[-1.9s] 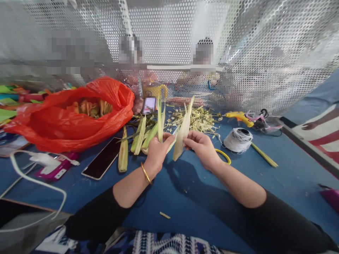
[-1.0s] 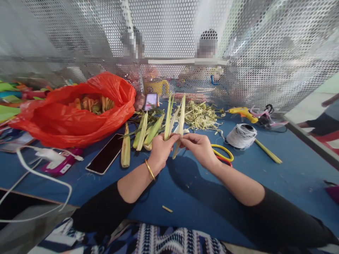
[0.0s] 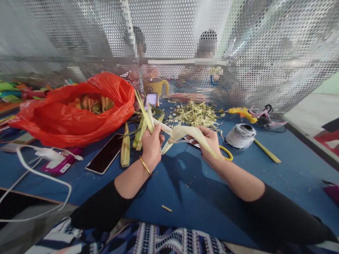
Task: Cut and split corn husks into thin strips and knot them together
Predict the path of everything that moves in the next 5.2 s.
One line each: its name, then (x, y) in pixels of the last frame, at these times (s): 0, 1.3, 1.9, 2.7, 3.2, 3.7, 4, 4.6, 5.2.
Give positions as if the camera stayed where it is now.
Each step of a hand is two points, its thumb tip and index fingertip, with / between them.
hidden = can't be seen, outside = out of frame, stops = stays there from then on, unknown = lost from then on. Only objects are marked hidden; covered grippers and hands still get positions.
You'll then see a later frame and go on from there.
bundle of thin corn husk strips: (147, 119) (136, 120) (139, 123) (147, 120) (155, 121) (187, 127) (179, 125) (184, 132) (184, 129)
wide pale corn husk: (191, 134) (183, 145) hidden hidden hidden hidden hidden hidden hidden
narrow whitish corn husk piece: (163, 128) (157, 132) (161, 140) (168, 131) stops
single thin green husk strip: hidden hidden hidden hidden hidden (237, 123) (191, 124) (188, 129) hidden
left hand: (163, 122)/(159, 129) (155, 127)/(154, 130) (160, 133)/(157, 136) (159, 127)/(160, 125) (163, 130)/(168, 133) (196, 135)/(204, 140) (190, 125)/(203, 125) (191, 126)/(203, 130) (191, 126)/(196, 132)
right hand: (190, 131)/(191, 136) (182, 144)/(182, 147) (171, 129)/(171, 134) (196, 126)/(196, 127) (221, 122)/(219, 125) (269, 147)/(268, 158) (210, 145)/(206, 153) (199, 151)/(200, 162) (185, 161)/(198, 160)

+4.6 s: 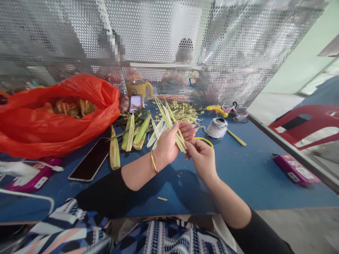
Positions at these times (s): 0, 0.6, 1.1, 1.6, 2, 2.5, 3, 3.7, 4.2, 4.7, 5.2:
bundle of thin corn husk strips: (172, 127) (171, 125) (179, 120) (191, 123) (193, 128) (198, 131) (195, 132) (192, 136) (172, 151) (165, 156) (160, 152)
left hand: (177, 122)/(187, 124) (177, 121)/(181, 126) (186, 125)/(187, 134) (188, 125)/(189, 143) (195, 130)/(189, 145) (191, 136)/(186, 149) (196, 136)/(193, 138) (191, 138)/(189, 148) (190, 138)/(187, 144) (184, 132)/(180, 134) (172, 125)/(171, 124)
right hand: (186, 142)/(187, 151) (175, 152)/(185, 150) (192, 134)/(191, 134) (191, 123)/(192, 129) (205, 121)/(204, 126) (204, 123)/(204, 126) (192, 130)/(194, 134) (199, 126)/(198, 131) (198, 123)/(198, 129) (196, 130)/(196, 133) (199, 154)/(191, 145)

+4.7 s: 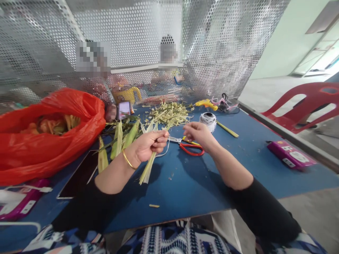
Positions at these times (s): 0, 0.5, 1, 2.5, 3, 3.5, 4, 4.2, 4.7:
bundle of thin corn husk strips: (150, 161) (146, 157) (141, 154) (148, 155) (149, 156) (148, 155) (149, 155) (150, 156) (148, 153)
left hand: (169, 133)/(163, 136) (157, 127)/(154, 128) (151, 124)/(147, 122) (158, 126)/(159, 129) (158, 129)/(160, 132) (158, 127)/(157, 128) (161, 127)/(159, 131) (162, 128)/(160, 132) (156, 126)/(156, 128)
right hand: (183, 129)/(184, 132) (191, 153)/(182, 145) (194, 144)/(186, 135) (180, 126)/(166, 142) (179, 126)/(170, 141) (178, 129)/(171, 143) (178, 127)/(171, 146) (178, 126)/(173, 145) (180, 127)/(179, 141)

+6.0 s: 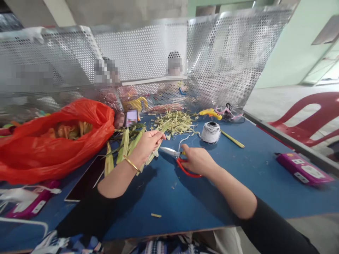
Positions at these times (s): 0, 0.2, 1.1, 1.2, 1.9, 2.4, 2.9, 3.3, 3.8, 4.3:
bundle of thin corn husk strips: (154, 150) (156, 149) (168, 148) (171, 149) (157, 166) stops
spool of white string: (211, 133) (211, 133) (211, 133) (211, 133) (206, 134) (206, 134) (189, 142) stops
left hand: (166, 132)/(164, 140) (167, 137)/(168, 145) (171, 149)/(170, 158) (170, 150)/(171, 159) (167, 150)/(169, 153) stops
right hand: (181, 160)/(182, 153) (175, 162)/(177, 158) (169, 145)/(173, 148) (170, 145)/(174, 148) (205, 132)/(211, 125) (196, 133)/(195, 135) (187, 125)/(188, 126) (190, 140)/(191, 135) (200, 138)/(198, 136) (194, 158)/(191, 157)

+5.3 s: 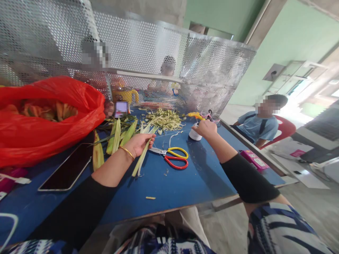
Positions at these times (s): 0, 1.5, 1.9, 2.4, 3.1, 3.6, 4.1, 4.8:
bundle of thin corn husk strips: (144, 153) (144, 153) (141, 152) (151, 147) (154, 148) (170, 139) (166, 130) (166, 129)
red and yellow handled scissors: (171, 155) (181, 154) (192, 153) (203, 153) stops
short piece of white string: hidden (157, 149) (157, 148) (172, 143) (172, 130) (175, 138) (168, 137) (170, 138)
left hand: (155, 135)/(155, 135) (154, 135)/(156, 135) (156, 132)/(155, 134) (171, 129)/(170, 133) (170, 134)/(170, 137) (167, 141)/(169, 147) (163, 128)/(166, 133) (165, 130)/(167, 135)
right hand: (191, 127)/(198, 126) (174, 146)/(175, 155) (189, 155)/(190, 152) (165, 136)/(164, 134) (184, 124)/(184, 128) (182, 128)/(181, 133) (172, 139)/(172, 144) (171, 136)/(173, 141)

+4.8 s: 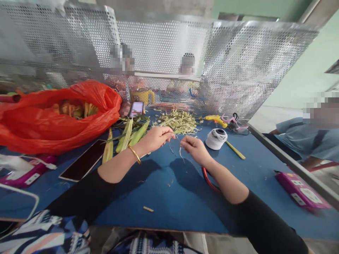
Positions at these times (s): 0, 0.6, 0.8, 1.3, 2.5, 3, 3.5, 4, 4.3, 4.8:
bundle of thin corn husk strips: (175, 134) (175, 138) (176, 140) (176, 138) (172, 150) (179, 139) (177, 140) (164, 170) (159, 171) (149, 162)
short piece of white string: (178, 145) (172, 145) (172, 146) (177, 147) (180, 155) (176, 146) (180, 150) (179, 153) (174, 153) (171, 155)
left hand: (173, 135)/(175, 141) (173, 138)/(173, 142) (172, 140)/(172, 144) (175, 134)/(174, 137) (183, 150)/(180, 152) (175, 141)/(176, 144) (173, 143)/(173, 146) (168, 151)/(169, 155) (165, 150)/(164, 154) (170, 148)/(170, 152)
right hand: (181, 143)/(182, 148) (176, 152)/(172, 160) (175, 152)/(173, 160) (183, 138)/(183, 142) (184, 140)/(187, 144) (180, 141)/(183, 143) (182, 141)/(182, 149) (178, 147)/(181, 152) (174, 151)/(176, 155) (171, 155)/(173, 159)

